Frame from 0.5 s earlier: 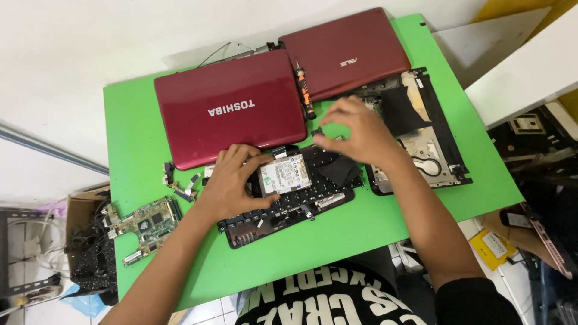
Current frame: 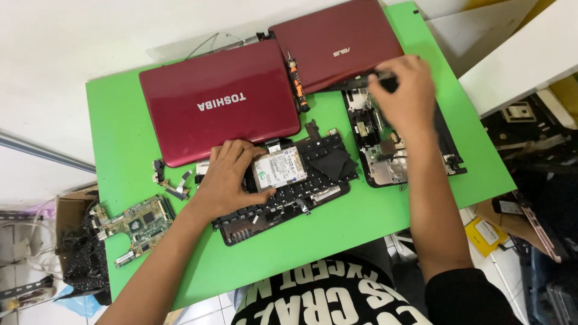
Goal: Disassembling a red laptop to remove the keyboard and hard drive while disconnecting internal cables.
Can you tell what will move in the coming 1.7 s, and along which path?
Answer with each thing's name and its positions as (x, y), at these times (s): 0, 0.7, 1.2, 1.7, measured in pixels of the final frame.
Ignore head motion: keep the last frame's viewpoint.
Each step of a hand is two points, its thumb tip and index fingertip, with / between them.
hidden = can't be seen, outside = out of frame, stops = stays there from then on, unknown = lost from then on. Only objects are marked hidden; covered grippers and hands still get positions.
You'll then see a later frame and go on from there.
black laptop bottom chassis: (400, 135) (394, 124) (397, 125) (407, 122)
right hand: (370, 78)/(377, 70) (417, 91)/(438, 80) (424, 89)/(430, 96) (446, 82)/(440, 72)

